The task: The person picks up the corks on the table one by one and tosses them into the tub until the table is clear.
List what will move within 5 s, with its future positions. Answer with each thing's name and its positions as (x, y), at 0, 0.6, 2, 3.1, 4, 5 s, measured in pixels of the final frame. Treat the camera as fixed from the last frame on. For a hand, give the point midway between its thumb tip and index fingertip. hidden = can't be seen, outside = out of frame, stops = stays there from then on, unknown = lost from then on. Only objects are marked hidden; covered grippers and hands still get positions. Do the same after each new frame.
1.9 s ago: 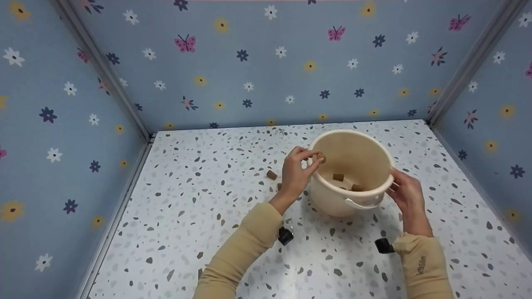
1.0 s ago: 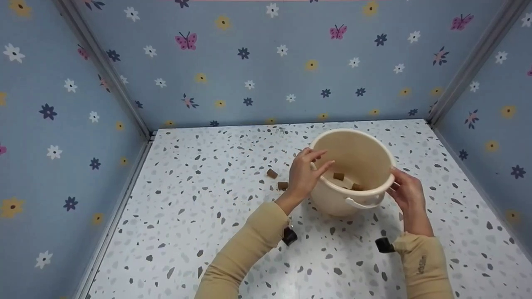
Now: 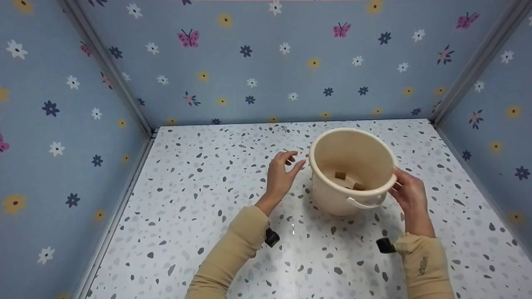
small brown cork: (284, 184) (284, 184) (284, 184) (286, 181) (291, 158) (326, 155)
left hand: (296, 153) (284, 163) (277, 180) (277, 178) (283, 156) (314, 153)

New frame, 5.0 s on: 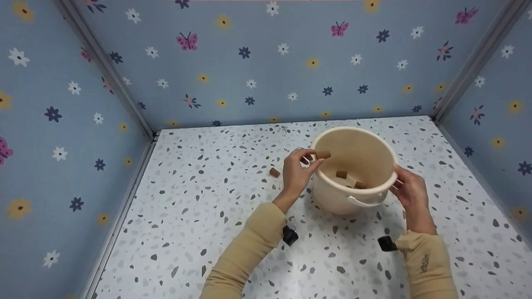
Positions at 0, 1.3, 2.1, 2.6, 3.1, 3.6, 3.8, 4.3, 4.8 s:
left hand: (314, 152) (318, 145) (289, 142) (275, 146) (265, 153) (265, 163) (266, 165) stops

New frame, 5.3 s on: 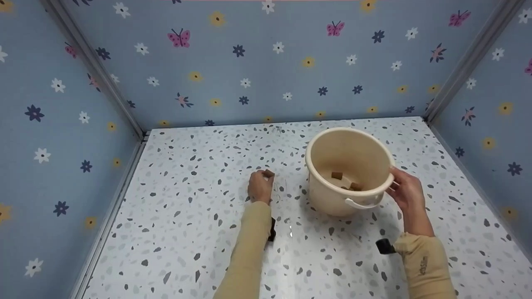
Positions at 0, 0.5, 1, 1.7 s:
small brown cork: (269, 174) (266, 174) (271, 164) (284, 146)
left hand: (267, 172) (266, 171) (272, 162) (280, 144)

